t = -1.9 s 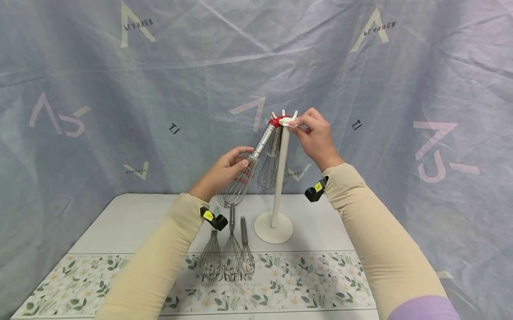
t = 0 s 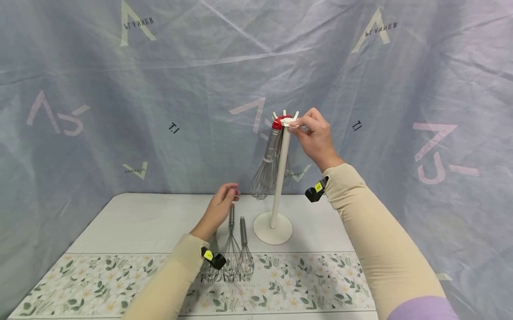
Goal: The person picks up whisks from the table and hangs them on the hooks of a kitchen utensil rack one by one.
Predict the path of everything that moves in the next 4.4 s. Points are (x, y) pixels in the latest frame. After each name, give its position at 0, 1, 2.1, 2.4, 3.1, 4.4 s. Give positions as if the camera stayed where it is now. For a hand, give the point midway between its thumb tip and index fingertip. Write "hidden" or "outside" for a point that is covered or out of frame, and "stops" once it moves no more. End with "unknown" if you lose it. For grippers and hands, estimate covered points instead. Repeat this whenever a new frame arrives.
mint-handled whisk: (213, 244) (213, 244) (211, 243) (212, 243) (209, 240) (208, 197)
left hand: (236, 187) (199, 216) (213, 234) (214, 235) (210, 231) (208, 189)

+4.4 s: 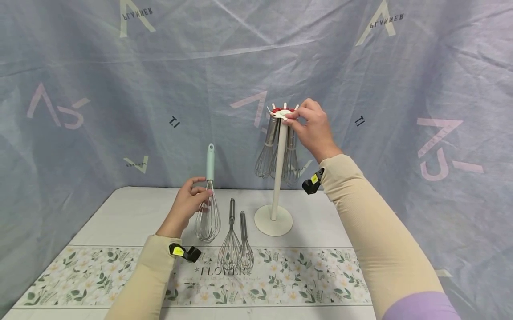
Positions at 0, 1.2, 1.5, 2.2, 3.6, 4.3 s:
mint-handled whisk: (209, 193) (225, 183) (230, 179) (242, 174) (253, 168) (260, 163)
left hand: (209, 184) (227, 165) (232, 162) (246, 158) (258, 152) (262, 163)

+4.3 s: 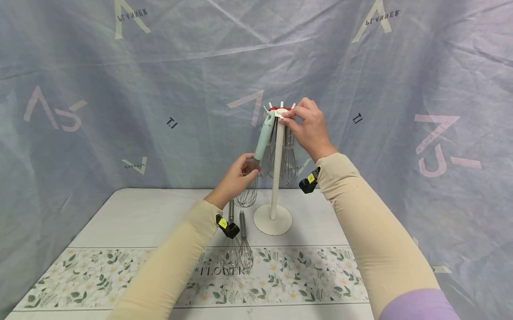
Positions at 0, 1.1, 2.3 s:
left hand: (259, 163) (265, 184) (214, 212)

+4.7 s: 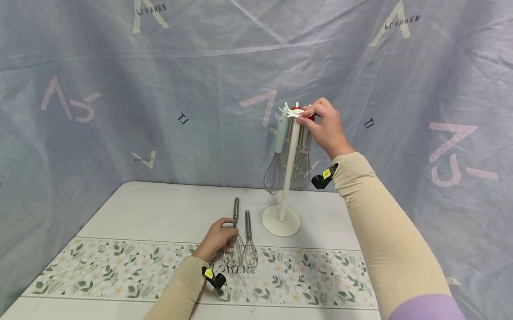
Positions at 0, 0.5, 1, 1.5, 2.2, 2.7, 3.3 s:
large steel whisk: (234, 235) (233, 234) (232, 232) (233, 231) (231, 228) (230, 215) (237, 191)
left hand: (237, 225) (235, 222) (235, 218) (235, 222) (233, 216) (232, 200) (240, 178)

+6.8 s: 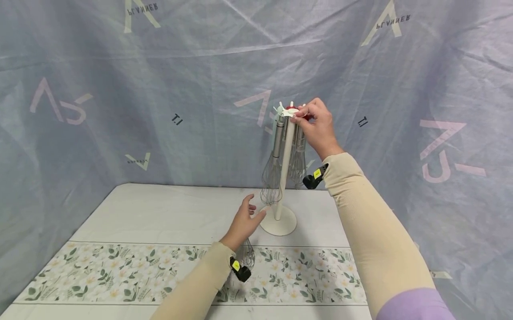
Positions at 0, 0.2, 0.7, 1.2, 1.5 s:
left hand: (259, 202) (246, 208) (234, 216) (241, 220) (246, 223)

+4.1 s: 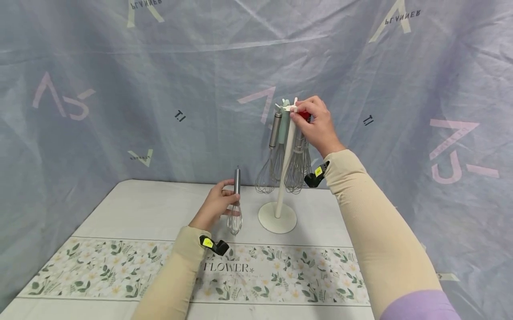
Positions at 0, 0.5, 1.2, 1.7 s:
small steel whisk: (236, 200) (238, 180) (252, 152) (259, 142)
left hand: (238, 188) (239, 166) (257, 138) (266, 130)

